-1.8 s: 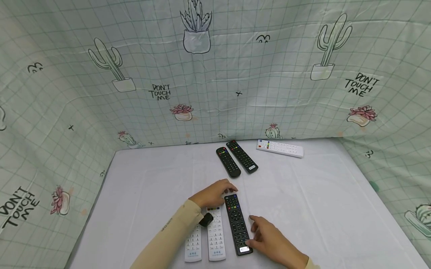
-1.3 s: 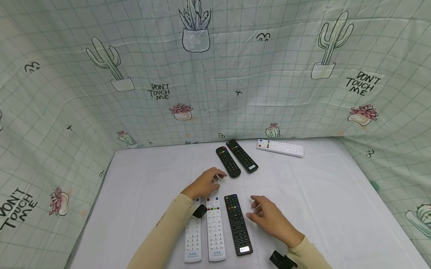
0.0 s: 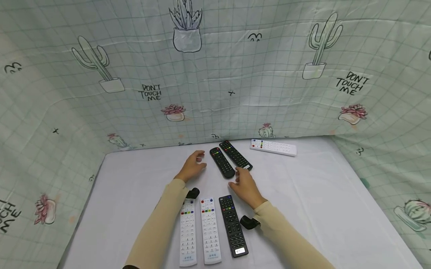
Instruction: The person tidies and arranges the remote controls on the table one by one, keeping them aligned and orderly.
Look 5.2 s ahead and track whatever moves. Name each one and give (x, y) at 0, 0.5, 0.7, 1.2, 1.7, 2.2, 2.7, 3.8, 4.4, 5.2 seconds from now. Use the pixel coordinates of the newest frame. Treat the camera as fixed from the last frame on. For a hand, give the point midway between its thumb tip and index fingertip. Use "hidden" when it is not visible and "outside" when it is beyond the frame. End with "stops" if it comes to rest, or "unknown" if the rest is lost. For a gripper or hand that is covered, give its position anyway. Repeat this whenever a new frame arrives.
short rounded black remote: (222, 162) (222, 162) (222, 162) (222, 164) (221, 167) (226, 173) (233, 185) (246, 202) (250, 211) (251, 214)
left hand: (207, 157) (212, 154) (213, 153) (214, 154) (209, 157) (213, 163) (219, 171) (238, 183) (243, 189) (244, 193)
right hand: (234, 175) (232, 172) (232, 172) (231, 171) (232, 175) (239, 182) (246, 195) (256, 216) (258, 223) (259, 226)

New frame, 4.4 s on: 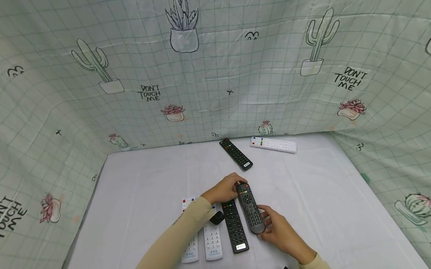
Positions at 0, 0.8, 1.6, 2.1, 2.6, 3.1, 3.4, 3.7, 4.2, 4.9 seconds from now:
left hand: (243, 187) (245, 191) (244, 193) (242, 189) (232, 181) (214, 173) (208, 171) (205, 170) (205, 164) (211, 158)
right hand: (259, 220) (260, 223) (259, 225) (259, 213) (259, 193) (257, 177) (254, 169) (250, 165) (247, 163) (248, 167)

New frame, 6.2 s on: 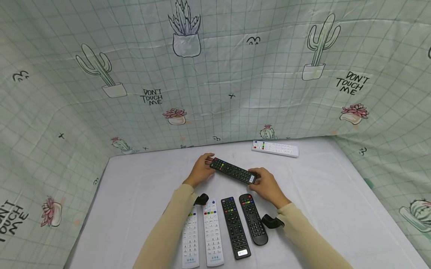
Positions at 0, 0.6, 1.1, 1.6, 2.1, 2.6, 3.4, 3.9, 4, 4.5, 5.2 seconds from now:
long black remote with red button and white label: (233, 170) (240, 177) (248, 185) (255, 192) (262, 199) (269, 208) (272, 215) (272, 217) stops
left hand: (216, 162) (222, 167) (230, 171) (237, 174) (248, 177) (258, 183) (263, 191) (263, 193) (263, 194) (263, 194) (261, 190)
right hand: (251, 178) (259, 186) (267, 196) (273, 206) (278, 215) (280, 224) (281, 231) (280, 231) (279, 231) (280, 232) (283, 224)

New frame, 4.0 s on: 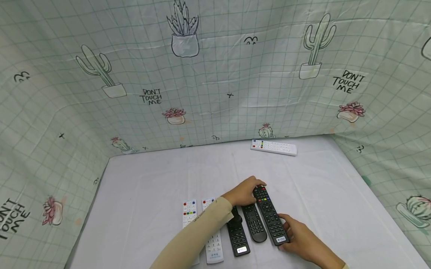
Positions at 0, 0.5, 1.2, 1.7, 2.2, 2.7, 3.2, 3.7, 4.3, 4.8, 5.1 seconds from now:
white remote with colored buttons: (273, 147) (273, 147) (273, 147) (273, 147) (273, 147) (273, 147) (274, 147) (272, 150) (268, 158) (267, 162) (266, 164)
left hand: (261, 192) (262, 192) (260, 188) (248, 173) (238, 164) (240, 158) (241, 154) (243, 154) (246, 157) (245, 160) (245, 160)
right hand: (278, 229) (278, 229) (281, 221) (286, 194) (291, 166) (296, 153) (292, 150) (290, 154) (286, 160) (285, 166) (286, 168)

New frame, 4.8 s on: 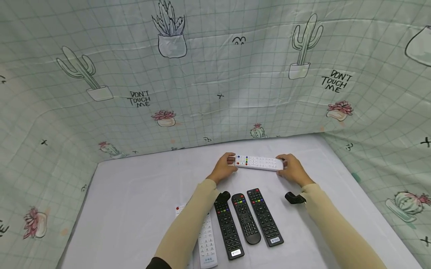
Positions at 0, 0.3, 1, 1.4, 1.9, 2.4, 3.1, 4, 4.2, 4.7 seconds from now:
white remote with colored buttons: (259, 163) (258, 165) (261, 175) (264, 182) (272, 188) (281, 195) (286, 204) (288, 210) stops
left hand: (238, 160) (237, 161) (240, 168) (242, 171) (251, 173) (260, 176) (268, 181) (274, 186) stops
right hand: (278, 165) (278, 168) (283, 182) (287, 191) (296, 201) (303, 210) (303, 221) (300, 227) (299, 228) (296, 229)

